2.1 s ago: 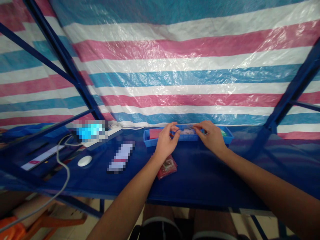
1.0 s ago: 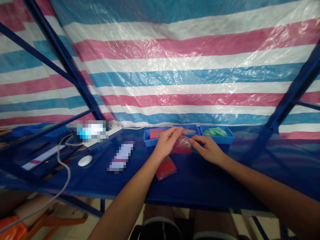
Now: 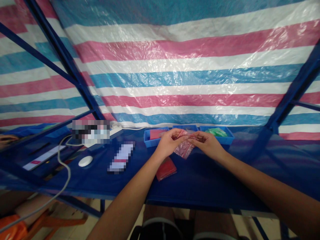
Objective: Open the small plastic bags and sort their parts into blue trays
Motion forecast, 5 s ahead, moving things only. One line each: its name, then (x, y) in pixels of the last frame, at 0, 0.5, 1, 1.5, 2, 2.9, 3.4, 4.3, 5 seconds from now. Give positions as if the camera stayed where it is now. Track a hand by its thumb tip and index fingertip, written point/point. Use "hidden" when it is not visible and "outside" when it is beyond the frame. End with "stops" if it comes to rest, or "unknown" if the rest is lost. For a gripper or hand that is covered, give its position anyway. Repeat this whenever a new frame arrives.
small red plastic bag of parts: (185, 146) (189, 135) (188, 143) (188, 142) (190, 141) (187, 139) (190, 139) (191, 133) (160, 130)
left hand: (188, 137)/(186, 134) (188, 140)/(185, 135) (189, 140)/(187, 136) (187, 142)/(186, 136) (186, 139)/(183, 131) (188, 137)/(188, 136) (188, 138)/(186, 133) (188, 138)/(182, 121) (154, 127)/(149, 119)
right hand: (190, 141)/(190, 139) (195, 132)/(195, 134) (190, 140)/(189, 136) (192, 138)/(192, 136) (192, 137)/(194, 137) (190, 139)/(190, 137) (192, 137)/(192, 137) (195, 133)/(198, 134) (191, 137)/(191, 139)

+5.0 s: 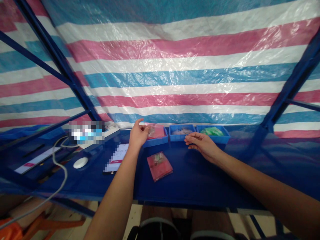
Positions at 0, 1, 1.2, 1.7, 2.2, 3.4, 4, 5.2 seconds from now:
small red plastic bag of parts: (155, 131) (161, 133) (161, 133) (153, 134) stops
small red plastic bag of parts: (159, 165) (159, 165) (157, 164) (166, 162) (180, 148) (183, 143) (185, 137) (184, 141)
left hand: (150, 127)/(145, 119) (162, 133)/(164, 134) (162, 134)/(163, 135) (167, 129)/(168, 129) (179, 146)/(179, 142) (181, 141)/(180, 139) (181, 137)/(181, 135) (183, 141)/(182, 139)
right hand: (187, 137)/(188, 139) (176, 170)/(167, 158) (174, 182)/(163, 178) (178, 163)/(177, 160) (186, 141)/(188, 140) (186, 139)/(187, 138) (188, 136)/(192, 137) (188, 137)/(189, 135)

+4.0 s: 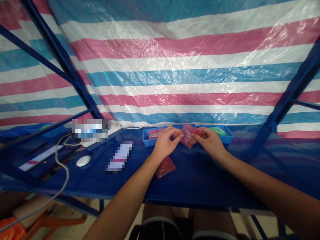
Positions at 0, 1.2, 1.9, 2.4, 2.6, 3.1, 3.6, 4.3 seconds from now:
small red plastic bag of parts: (189, 136) (188, 140) (190, 137) (190, 135) (192, 141) (189, 134) (167, 127) (161, 131)
left hand: (184, 136)/(184, 135) (186, 141)/(184, 139) (187, 143)/(185, 139) (185, 140)/(180, 130) (187, 144)/(184, 135) (187, 141)/(181, 124) (166, 128)/(166, 125) (158, 131)/(160, 129)
right hand: (191, 135)/(195, 136) (191, 136)/(191, 134) (192, 135)/(192, 134) (193, 133)/(194, 133) (190, 138)/(188, 135) (193, 133)/(194, 130) (190, 134)/(190, 130) (179, 164)/(171, 156)

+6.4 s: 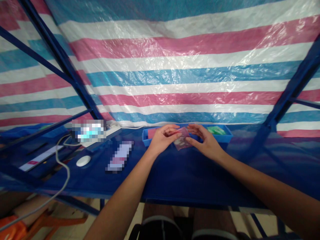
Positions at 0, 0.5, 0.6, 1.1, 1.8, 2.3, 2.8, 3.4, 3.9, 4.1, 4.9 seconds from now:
small red plastic bag of parts: (182, 138) (186, 142) (186, 141) (191, 135) (183, 135) (183, 134) (183, 136) (192, 146) (184, 136) (169, 126) (166, 127)
left hand: (182, 136)/(179, 129) (186, 144)/(184, 136) (185, 143)/(183, 136) (182, 135)/(178, 132) (183, 135)/(184, 134) (182, 133)/(181, 132) (180, 129)/(186, 132) (186, 150)/(191, 150) (181, 137)/(181, 132) (164, 129)/(166, 123) (163, 131)/(165, 131)
right hand: (187, 139)/(189, 127) (186, 141)/(187, 140) (187, 140)/(188, 140) (191, 133)/(195, 134) (188, 138)/(189, 133) (187, 140)/(189, 136) (192, 139)/(187, 138) (187, 140)/(185, 134) (189, 136)/(190, 130) (189, 135)/(191, 129) (185, 145)/(182, 136)

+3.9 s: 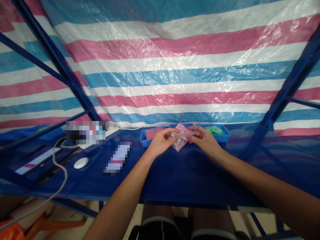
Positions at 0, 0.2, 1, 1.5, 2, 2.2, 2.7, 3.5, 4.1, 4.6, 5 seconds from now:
small red plastic bag of parts: (180, 137) (166, 127) (162, 129) (155, 133) stops
blue plastic tray: (218, 135) (218, 135) (218, 135) (218, 135) (214, 133) (217, 127) (200, 141) (192, 135) (188, 141) (187, 143) (186, 144)
bunch of small green bags: (214, 131) (214, 131) (214, 131) (214, 131) (213, 130) (216, 123) (199, 138) (182, 149) (182, 155) (172, 152) (162, 150)
left hand: (179, 138)/(179, 133) (163, 130)/(164, 124) (161, 131)/(163, 131) (167, 138)/(167, 136) (167, 138)/(165, 135) (169, 137)/(169, 131) (175, 137)/(180, 130) (196, 167)/(190, 134) (197, 168)/(195, 140) (199, 169)/(197, 145) (200, 170)/(200, 156)
right hand: (187, 136)/(188, 131) (187, 135)/(189, 130) (183, 146)/(180, 137) (202, 127)/(200, 114) (220, 139)/(218, 119) (222, 131)/(223, 116) (210, 145)/(207, 121) (194, 145)/(198, 121) (190, 150)/(191, 125) (189, 153)/(189, 127) (188, 155)/(186, 129)

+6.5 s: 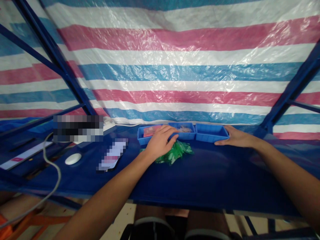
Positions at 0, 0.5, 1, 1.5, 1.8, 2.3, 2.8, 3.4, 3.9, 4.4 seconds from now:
blue plastic tray: (210, 128) (205, 128) (198, 129) stops
blue plastic tray: (183, 131) (182, 130) (186, 119) (215, 136) (217, 142) (205, 142) (203, 141) (201, 141) (208, 137) (223, 122)
bunch of small clear bags: (183, 129) (183, 128) (188, 119) (214, 135) (215, 141) hidden hidden hidden (195, 158) (199, 156)
left hand: (178, 138)/(181, 134) (172, 134)/(175, 130) (175, 131)/(179, 125) (198, 159)/(194, 130) (198, 163)/(199, 140) (197, 168)/(198, 141) (200, 168)/(204, 144) (200, 169)/(201, 155) (202, 169)/(203, 158) (202, 167)/(202, 151)

